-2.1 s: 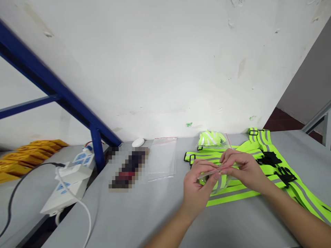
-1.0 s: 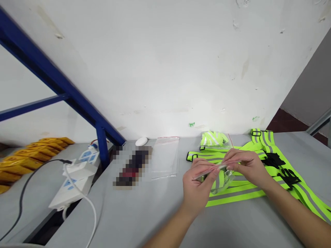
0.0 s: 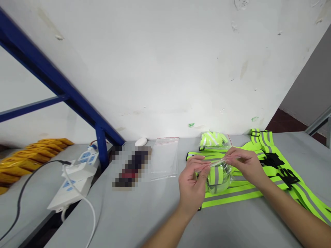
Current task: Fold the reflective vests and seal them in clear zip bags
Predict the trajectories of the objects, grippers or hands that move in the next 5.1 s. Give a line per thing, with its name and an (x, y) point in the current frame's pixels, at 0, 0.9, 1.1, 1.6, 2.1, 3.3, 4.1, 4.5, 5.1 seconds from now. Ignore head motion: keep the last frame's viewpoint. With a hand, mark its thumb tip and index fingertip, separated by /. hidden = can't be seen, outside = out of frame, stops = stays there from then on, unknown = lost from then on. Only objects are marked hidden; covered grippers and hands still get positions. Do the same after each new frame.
rolled reflective vest in clear zip bag: (219, 176) (218, 179) (220, 180) (232, 168) (231, 175) (235, 153) (235, 138) (231, 136) (231, 136)
left hand: (208, 166)/(213, 168) (204, 166)/(215, 165) (204, 165)/(216, 161) (232, 182)/(228, 158) (234, 179)/(224, 160) (236, 159)/(241, 136) (232, 185)/(227, 163) (224, 168)/(216, 154) (233, 158)/(229, 150)
right hand: (225, 161)/(225, 162) (233, 169)/(227, 170) (240, 170)/(234, 171) (243, 154)/(243, 152) (228, 165)/(226, 151) (233, 161)/(235, 136) (225, 144)/(224, 133) (227, 164)/(227, 148) (272, 183)/(264, 174)

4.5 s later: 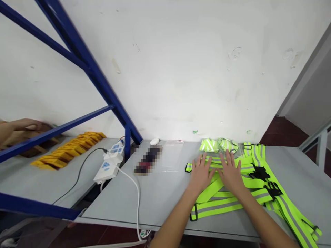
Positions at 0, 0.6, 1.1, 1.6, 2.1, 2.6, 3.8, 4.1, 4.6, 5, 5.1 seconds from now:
neon reflective strap vest: (228, 189) (228, 189) (228, 189) (240, 181) (234, 182) (237, 182) (238, 179) (246, 185) (244, 186) (228, 181) (228, 181)
left hand: (215, 170)/(212, 158) (223, 163)/(222, 156) (254, 167)/(262, 165) (257, 165)/(259, 164) (253, 174)/(262, 164) (255, 166)/(262, 164) (254, 167)/(263, 168) (256, 172)/(267, 174) (250, 174)/(255, 161) (261, 201)/(261, 180) (258, 200)/(259, 179)
right hand: (219, 167)/(221, 154) (250, 185)/(247, 179) (269, 184)/(273, 182) (278, 188)/(276, 187) (271, 180)/(271, 187) (273, 176)/(272, 184) (272, 168)/(275, 181) (273, 169)/(273, 179) (277, 176)/(278, 178) (285, 223)/(298, 217) (287, 227)/(296, 218)

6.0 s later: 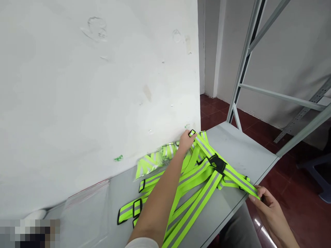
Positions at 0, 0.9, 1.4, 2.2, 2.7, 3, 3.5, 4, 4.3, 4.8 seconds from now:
neon reflective strap vest: (191, 185) (191, 196) (187, 190) (183, 189) (183, 190) (181, 190) (181, 189) (181, 191) (180, 192) (177, 191)
left hand: (197, 134)/(194, 135) (228, 177)/(227, 167) (227, 167)/(226, 162) (222, 177)/(224, 175) (219, 176)/(221, 169) (219, 175)/(221, 170) (218, 175)/(219, 174) (216, 175)/(219, 170) (214, 174)/(218, 167) (201, 166)/(202, 161)
right hand: (251, 194)/(259, 199) (250, 190)/(250, 184) (249, 191)/(246, 193) (207, 152)/(210, 150) (214, 153)/(217, 158) (222, 160)/(223, 160) (207, 154)/(212, 151) (214, 159)/(220, 163) (214, 160)/(219, 164) (207, 168)/(208, 170)

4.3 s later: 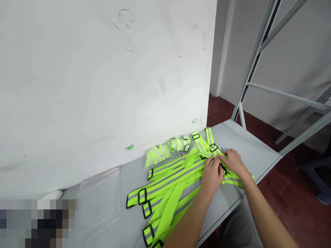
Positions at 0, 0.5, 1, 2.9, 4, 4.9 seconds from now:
neon reflective strap vest: (186, 181) (184, 180) (175, 187) (162, 202) (152, 228) (170, 214)
left hand: (219, 166)/(223, 160) (207, 158)/(207, 154) (205, 160)/(202, 156) (95, 229)/(102, 215) outside (140, 238)/(131, 223)
right hand: (218, 154)/(224, 158) (213, 161)/(213, 162) (207, 180)/(198, 171) (200, 182)/(206, 164) (195, 190)/(202, 175) (195, 187)/(199, 174)

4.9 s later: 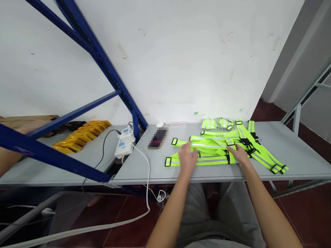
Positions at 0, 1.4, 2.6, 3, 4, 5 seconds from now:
neon reflective strap vest: (208, 152) (214, 148) (216, 149) (213, 152) (208, 152) (203, 145)
left hand: (195, 149)/(191, 142) (170, 133)/(165, 131) (223, 162)/(225, 162) (224, 166)/(225, 163) unknown
right hand: (227, 146)/(231, 144) (234, 140)/(240, 139) (228, 161)/(224, 151) (228, 162)/(224, 160) (222, 163)/(209, 159) (209, 164)/(207, 163)

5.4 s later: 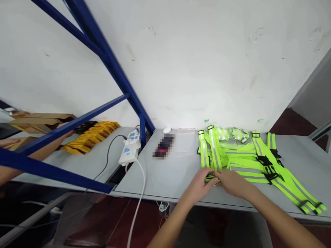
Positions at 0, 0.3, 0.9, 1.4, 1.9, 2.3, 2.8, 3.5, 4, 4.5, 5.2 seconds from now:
neon reflective strap vest: (212, 156) (209, 162) (212, 169) (210, 177) (209, 175) (206, 166) (203, 151) (201, 145) (205, 157) (207, 164) (206, 157)
left hand: (215, 175)/(216, 172) (211, 179)/(211, 174) (212, 188)/(213, 180) (206, 185)/(207, 182) (206, 188)/(206, 177) (202, 172)/(202, 169) (192, 152)/(195, 154) (187, 144)/(191, 147) (192, 145)/(198, 149) (200, 155)/(197, 162) (195, 153)/(192, 161)
right hand: (218, 183)/(216, 180) (216, 180)/(216, 173) (215, 194)/(215, 180) (215, 190)/(217, 175) (212, 188)/(212, 173) (209, 174)/(212, 164) (215, 150)/(216, 144) (200, 156)/(199, 150) (205, 152)/(200, 151) (215, 150)/(201, 147) (209, 187)/(201, 179)

